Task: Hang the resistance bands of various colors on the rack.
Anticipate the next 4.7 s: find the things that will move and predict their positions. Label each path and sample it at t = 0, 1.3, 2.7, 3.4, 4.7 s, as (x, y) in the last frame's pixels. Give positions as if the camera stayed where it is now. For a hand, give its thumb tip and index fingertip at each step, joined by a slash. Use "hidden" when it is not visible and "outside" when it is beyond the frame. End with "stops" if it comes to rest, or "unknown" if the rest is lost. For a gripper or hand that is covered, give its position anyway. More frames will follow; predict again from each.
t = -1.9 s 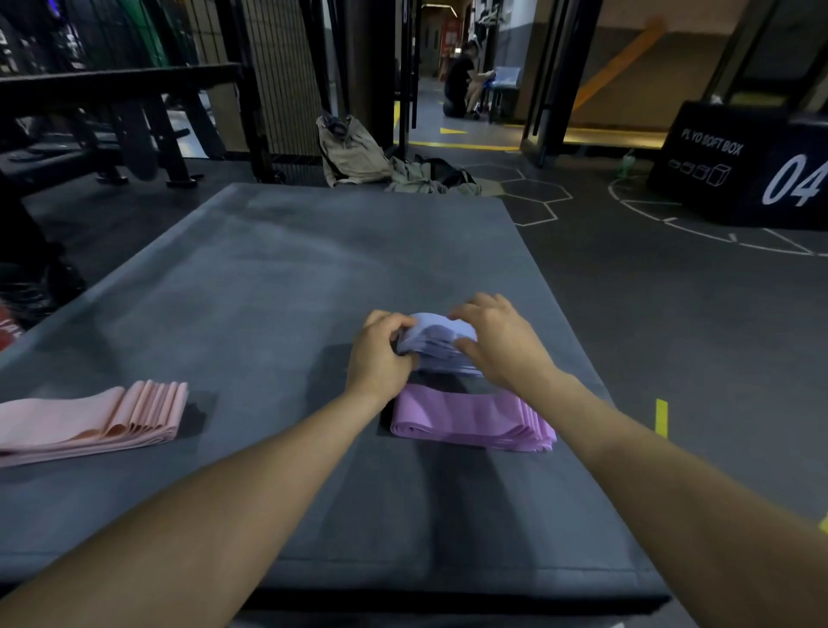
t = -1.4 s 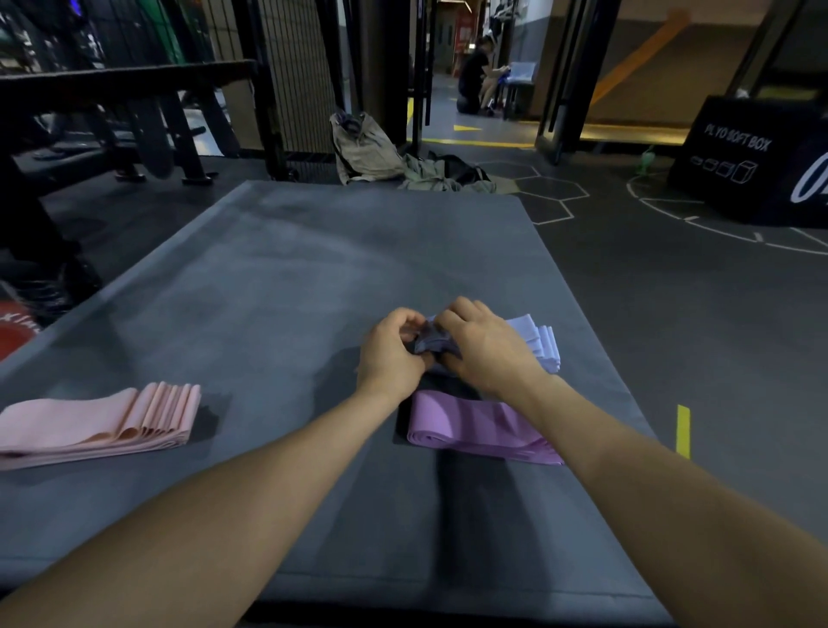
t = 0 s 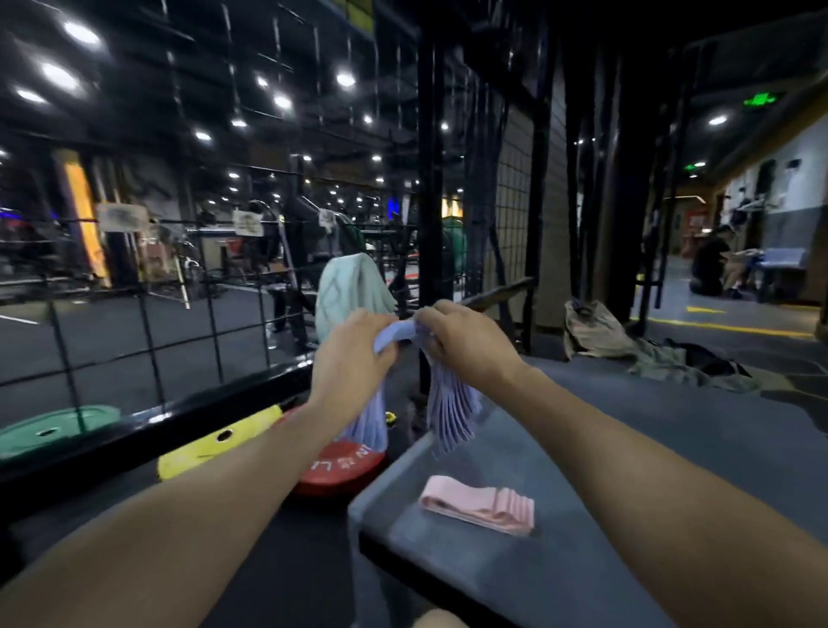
bunch of light blue resistance bands: (411, 378) (315, 307) (315, 326) stops
left hand: (387, 344)/(405, 328) (272, 251)/(280, 254) (293, 264)/(289, 262) (282, 267)/(273, 288) (280, 283)/(277, 273)
right hand: (422, 328)/(419, 317) (316, 246)/(311, 251) (319, 276)/(313, 288) (292, 274)/(298, 283) (315, 299)/(302, 266)

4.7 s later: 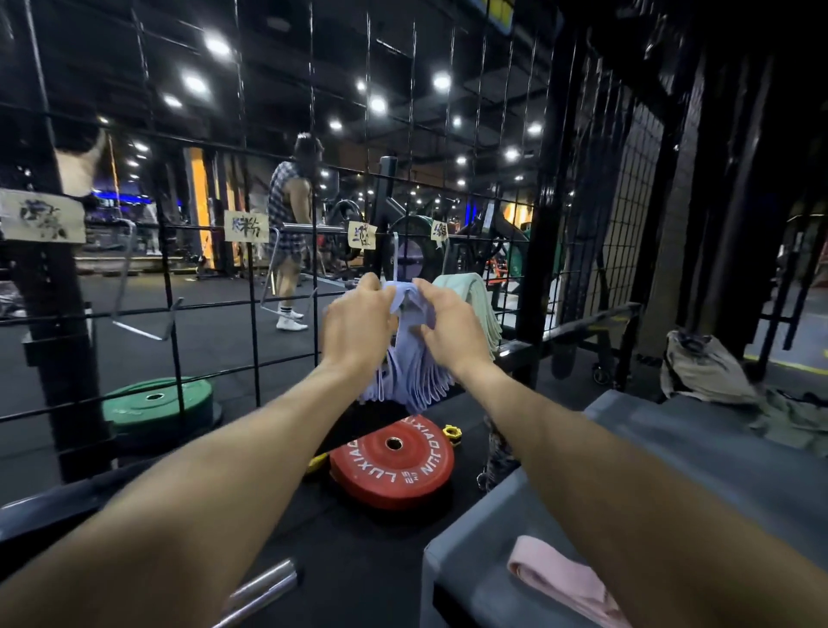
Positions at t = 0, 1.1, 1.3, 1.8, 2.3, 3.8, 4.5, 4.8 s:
bunch of light blue resistance bands: (408, 347) (390, 345) (393, 343) (392, 360) stops
bunch of pink resistance bands: (567, 580) (567, 580) (567, 580) (567, 580) (567, 580) (572, 583) (600, 598) (599, 595)
left hand: (388, 303)/(384, 290) (375, 350)/(374, 301) (374, 375)/(380, 302) (458, 413)/(463, 368) (624, 579)/(624, 537) (524, 572)/(535, 552) (529, 570)/(540, 551) (535, 569)/(544, 550)
right hand: (421, 323)/(411, 284) (406, 351)/(406, 330) (398, 359)/(408, 320) (488, 415)/(493, 374) (699, 603)/(699, 558) (608, 580)/(600, 556) (551, 577)/(549, 556) (554, 574)/(562, 561)

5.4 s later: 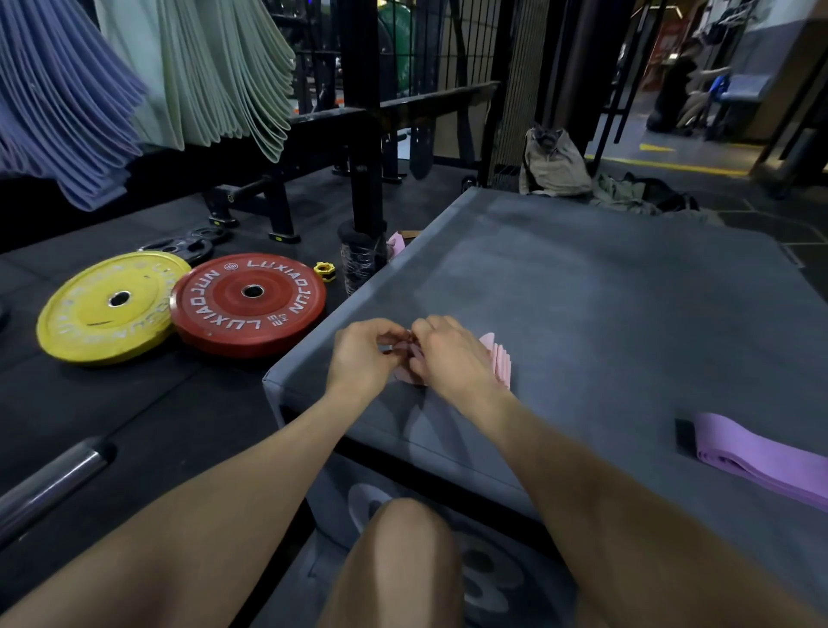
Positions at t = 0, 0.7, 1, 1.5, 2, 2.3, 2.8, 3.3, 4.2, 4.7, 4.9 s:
bunch of pink resistance bands: (455, 360) (441, 335) (364, 259) outside hidden hidden outside outside outside outside outside
left hand: (400, 353)/(405, 338) (416, 287)/(412, 261) (326, 229)/(328, 202) unknown
right hand: (413, 351)/(418, 337) (418, 263)/(415, 257) (376, 161)/(376, 173) outside unknown

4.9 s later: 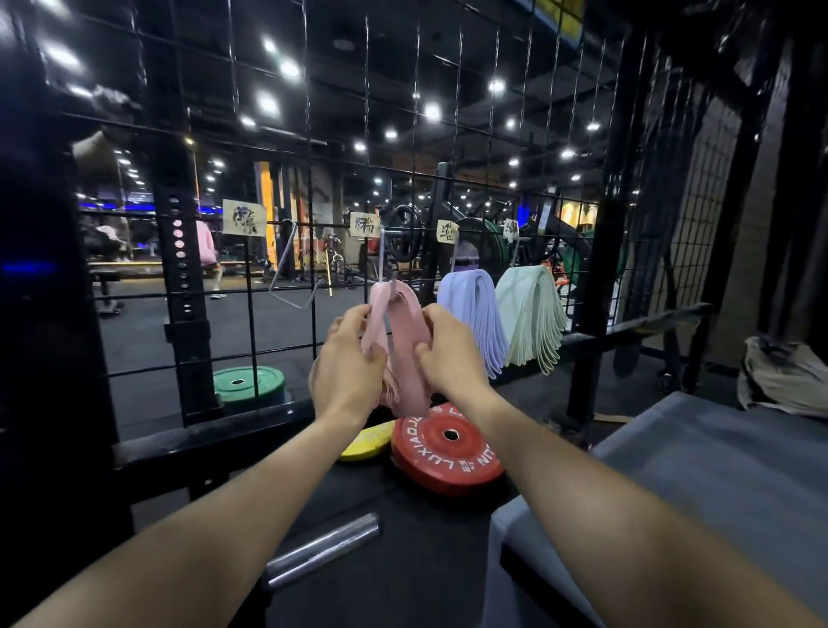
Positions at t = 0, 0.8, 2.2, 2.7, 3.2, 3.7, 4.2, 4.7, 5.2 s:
bunch of pink resistance bands: (396, 347) (352, 391) stops
bunch of purple resistance bands: hidden hidden outside outside outside outside outside (661, 498) (462, 428)
left hand: (374, 340)/(372, 303) (508, 381)/(505, 349) outside outside outside outside outside (635, 448)/(645, 438) (434, 362)/(428, 362)
right hand: (423, 343)/(417, 323) (542, 392)/(540, 359) outside outside outside outside outside (689, 409)/(689, 402) (498, 368)/(490, 352)

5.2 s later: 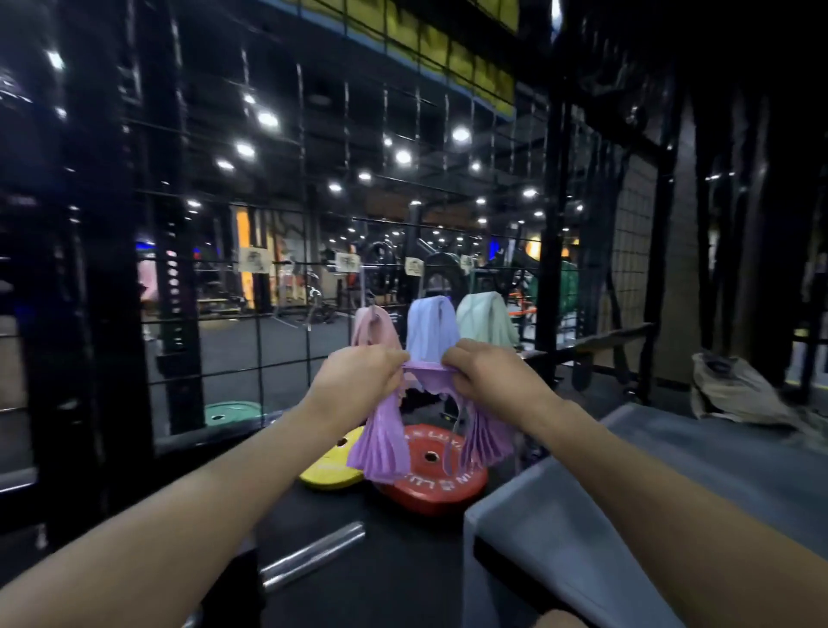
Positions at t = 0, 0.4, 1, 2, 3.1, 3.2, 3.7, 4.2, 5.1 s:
bunch of purple resistance bands: (427, 414) (311, 356) (313, 321) (307, 349) (287, 371) (291, 373) (286, 370) (292, 372) (308, 371)
left hand: (404, 364)/(400, 366) (304, 307)/(300, 313) (290, 282)/(295, 287) (282, 305)/(281, 315) (287, 314)/(283, 319) (288, 313)/(284, 327) (279, 306)/(268, 312) (279, 328)/(274, 330) (301, 360)/(296, 341)
right hand: (451, 367)/(446, 357) (357, 317)/(352, 312) (347, 292)/(338, 293) (336, 313)/(326, 313) (295, 318)/(298, 309) (298, 307)/(297, 305) (306, 301)/(298, 305) (291, 321)/(302, 309) (322, 363)/(308, 333)

